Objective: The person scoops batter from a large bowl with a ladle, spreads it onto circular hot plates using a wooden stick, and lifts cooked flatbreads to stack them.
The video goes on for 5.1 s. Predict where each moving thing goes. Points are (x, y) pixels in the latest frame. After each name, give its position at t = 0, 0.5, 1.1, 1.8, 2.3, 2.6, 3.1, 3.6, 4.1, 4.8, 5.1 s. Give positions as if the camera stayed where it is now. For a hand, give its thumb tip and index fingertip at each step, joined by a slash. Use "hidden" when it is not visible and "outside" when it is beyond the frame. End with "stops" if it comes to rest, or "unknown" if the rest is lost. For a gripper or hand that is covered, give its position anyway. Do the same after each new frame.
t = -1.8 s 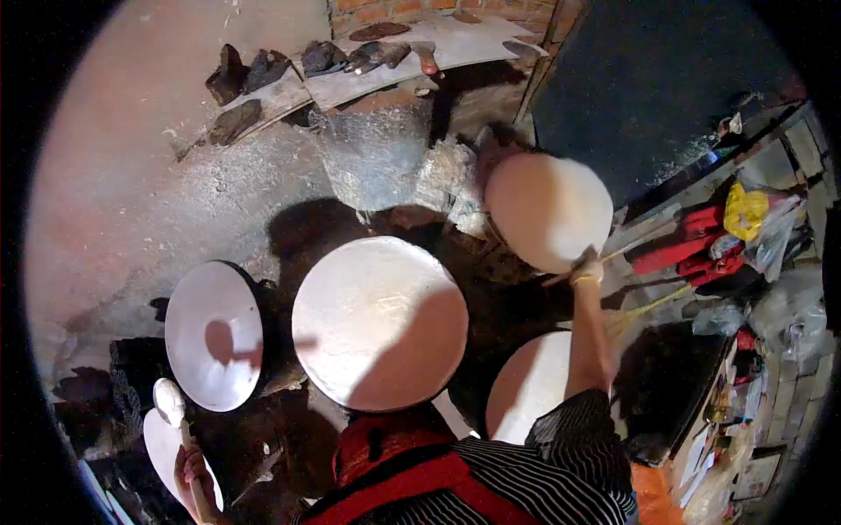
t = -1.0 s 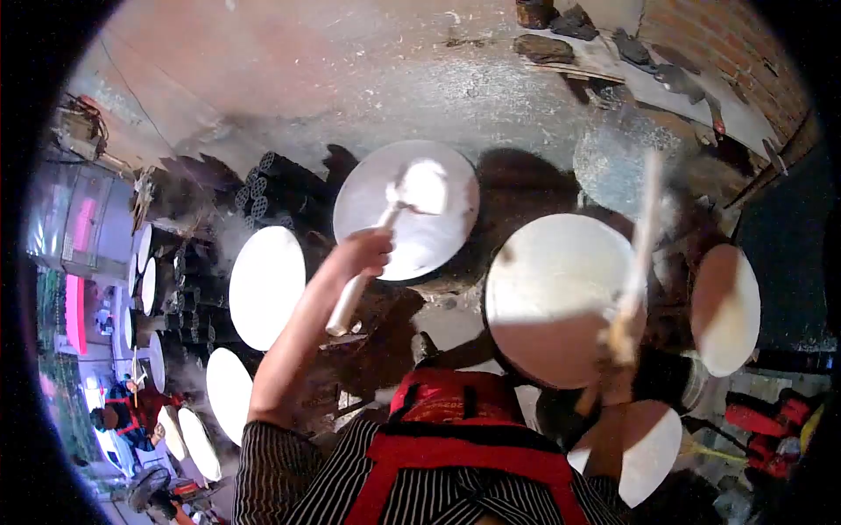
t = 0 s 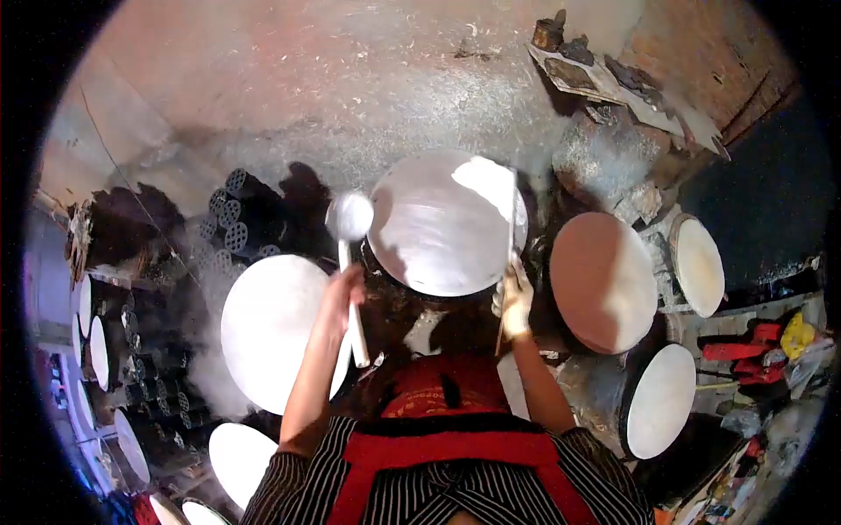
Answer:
metal ladle with white handle: (346, 260) (341, 333) (382, 373) (409, 391) (425, 411) (414, 377) (356, 428) (331, 475) (356, 454) (436, 396) (438, 393)
long flat wooden spreading stick: (509, 262) (451, 236) (463, 238) (501, 191) (474, 219) (521, 220) (485, 294) (402, 300) (425, 318) (523, 273) (522, 245)
left hand: (356, 264)/(355, 273) (365, 330)/(366, 336) (408, 371)/(408, 369) (431, 380)/(431, 376) (447, 401)/(444, 400) (443, 377)/(442, 373) (383, 442)/(383, 430) (359, 481)/(356, 472) (385, 467)/(387, 455) (463, 409)/(463, 397) (466, 402)/(465, 396)
right hand: (510, 270)/(506, 262) (453, 241)/(452, 238) (504, 261)/(493, 254) (512, 198)/(504, 197) (523, 226)/(517, 229) (540, 256)/(535, 252) (485, 344)/(477, 342) (402, 318)/(396, 319) (434, 340)/(430, 337) (537, 295)/(533, 299) (522, 255)/(518, 258)

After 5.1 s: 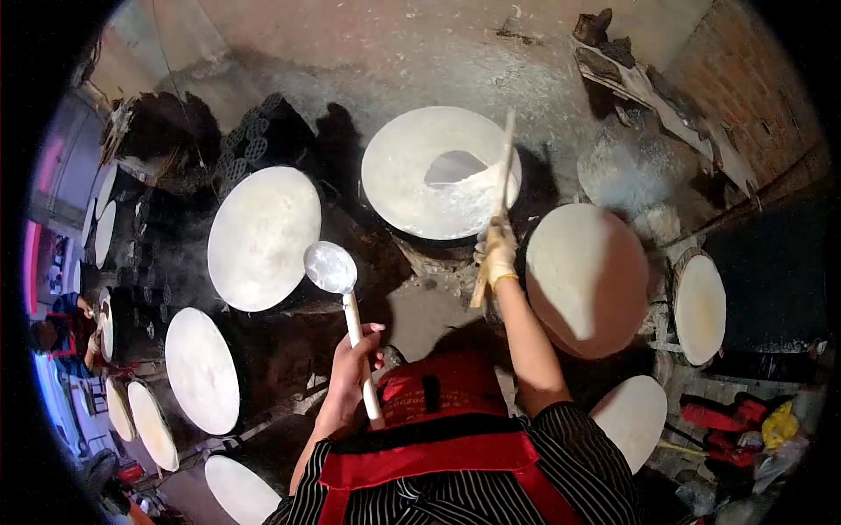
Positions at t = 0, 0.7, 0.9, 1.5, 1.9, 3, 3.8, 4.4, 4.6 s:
metal ladle with white handle: (352, 316) (347, 313) (344, 313) (354, 300) (394, 237) (353, 402) (356, 412) stops
long flat wooden spreading stick: (498, 210) (471, 227) (486, 211) (449, 254) (433, 261) (330, 426) (349, 440) (356, 455) (357, 455)
left hand: (376, 337)/(380, 332) (353, 332)/(356, 329) (352, 331)/(356, 330) (359, 305)/(357, 314) (402, 233)/(405, 237) (360, 411)/(365, 409) (363, 417)/(366, 417) stops
right hand: (495, 220)/(492, 223) (477, 249)/(476, 236) (478, 229)/(480, 220) (465, 301)/(466, 283) (451, 297)/(447, 305) (403, 345)/(399, 350) (448, 252)/(448, 250) (355, 282)/(356, 279) (355, 273)/(358, 271)

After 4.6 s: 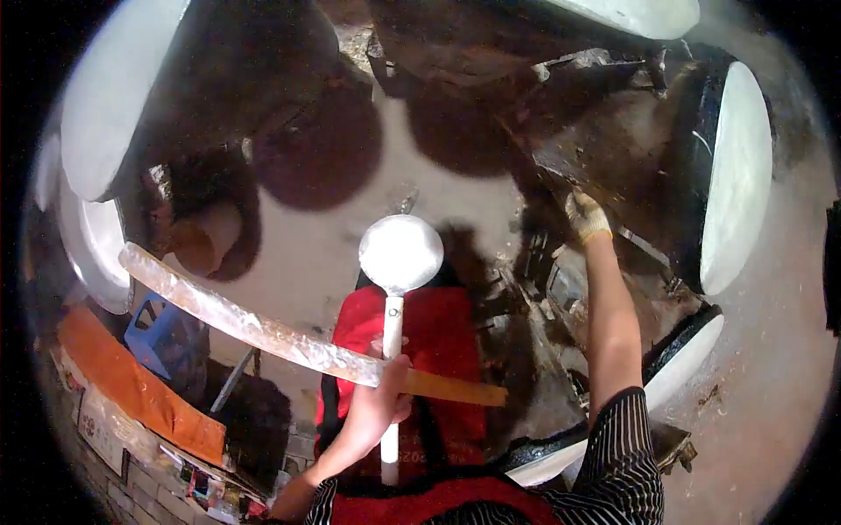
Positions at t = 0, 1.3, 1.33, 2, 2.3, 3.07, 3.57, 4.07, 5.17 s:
metal ladle with white handle: (393, 328) (438, 431) (439, 430) (457, 450) (433, 493) (197, 418) (79, 231) (106, 175) hidden
long flat wooden spreading stick: (309, 352) (417, 435) (418, 434) (437, 449) (417, 494) (186, 419) (77, 199) (94, 171) hidden
thin round flatbread: (683, 364) (683, 364) (683, 364) outside (452, 502) (444, 459) stops
left hand: (403, 362)/(405, 349) (436, 435)/(433, 429) (436, 435)/(433, 427) (461, 450)/(452, 452) (405, 514)/(435, 493) (197, 423)/(206, 419) (87, 240)/(86, 233) (109, 173)/(107, 174) unknown
right hand: (579, 192)/(577, 189) (471, 467)/(484, 466) (472, 468)/(481, 466) (429, 515)/(430, 514) (422, 484)/(418, 480) (395, 472)/(417, 455) (96, 243)/(94, 219) (107, 179)/(100, 165) unknown

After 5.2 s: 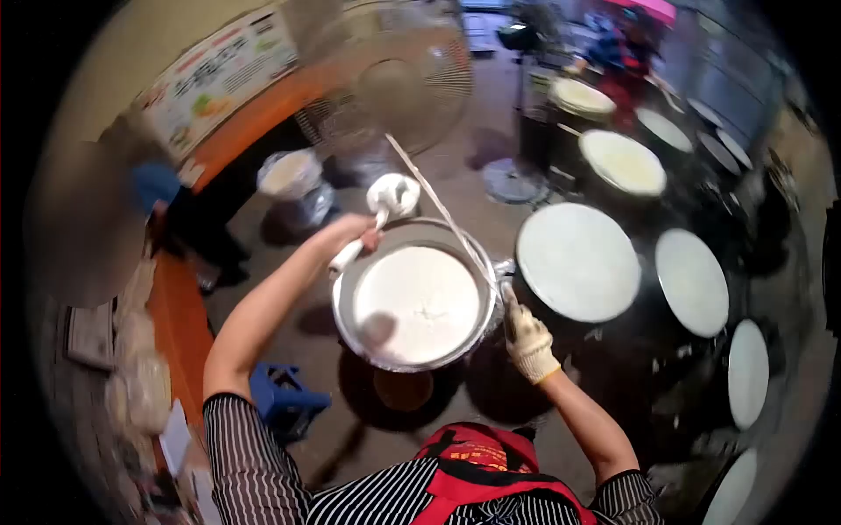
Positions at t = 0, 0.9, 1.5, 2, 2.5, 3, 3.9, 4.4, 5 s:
metal ladle with white handle: (377, 220) hidden outside outside (706, 519) (708, 474) (682, 464) (674, 462) (691, 455)
long flat wooden spreading stick: (460, 236) outside outside outside outside outside outside outside outside
left hand: (378, 220)/(378, 230) outside outside outside (699, 521)/(696, 517) (696, 481)/(695, 479) (672, 472)/(666, 476) (660, 471)/(655, 472) (682, 457)/(675, 458)
right hand: (518, 328)/(517, 293) outside outside outside outside outside outside outside outside

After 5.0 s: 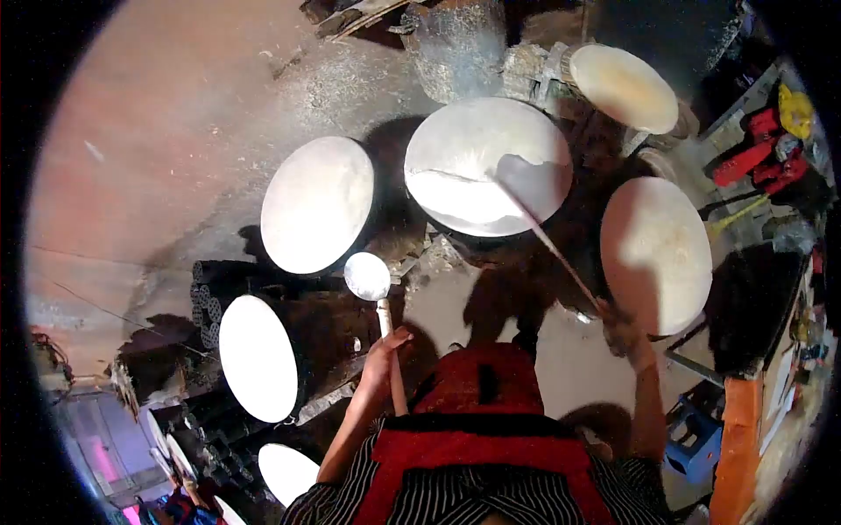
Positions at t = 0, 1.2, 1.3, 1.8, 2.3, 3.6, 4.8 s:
metal ladle with white handle: (385, 320) (357, 373) (362, 369) (429, 344) (456, 310) (429, 266) (625, 312)
long flat wooden spreading stick: (559, 256) (442, 247) (482, 248) (547, 225) (567, 216) (513, 257) (687, 288)
left hand: (402, 337)/(409, 332) (374, 387)/(383, 377) (381, 383)/(389, 373) (451, 356)/(456, 352) (472, 321)/(475, 321) (429, 270)/(427, 275) (628, 312)/(636, 309)
right hand: (584, 321)/(583, 314) (461, 267)/(459, 260) (493, 276)/(490, 268) (569, 249)/(553, 247) (570, 241)/(565, 225) (538, 299)/(541, 286) (725, 315)/(708, 329)

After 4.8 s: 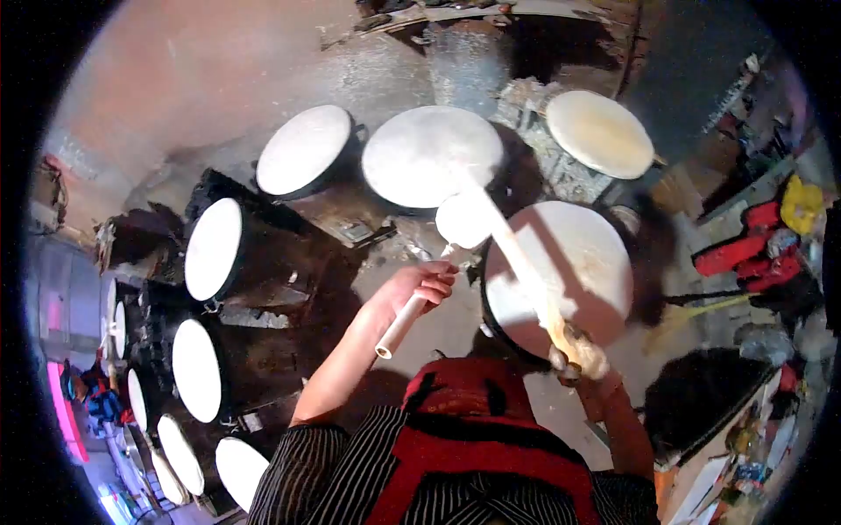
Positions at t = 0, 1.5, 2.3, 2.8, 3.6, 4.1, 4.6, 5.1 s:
metal ladle with white handle: (440, 265) (417, 255) (421, 128) (510, 213) (610, 280) (451, 325) (367, 388) (391, 448)
long flat wooden spreading stick: (526, 276) (679, 122) (563, 149) (619, 169) (632, 323) (600, 342) (598, 334) (601, 329)
thin round flatbread: (559, 281) (613, 216) (596, 127) (602, 134) stops
left hand: (443, 266)/(453, 268) (411, 258)/(424, 264) (416, 131)/(425, 139) (506, 222)/(518, 221) (614, 289)/(607, 290) (455, 329)/(460, 333) (374, 386)/(379, 389) (397, 435)/(403, 435)
right hand: (574, 324)/(553, 337) (682, 161)/(683, 163) (607, 171)/(609, 160) (644, 245)/(643, 229) (607, 376)/(618, 362) (579, 355)/(588, 346) (584, 352)/(589, 344) (593, 342)/(593, 331)

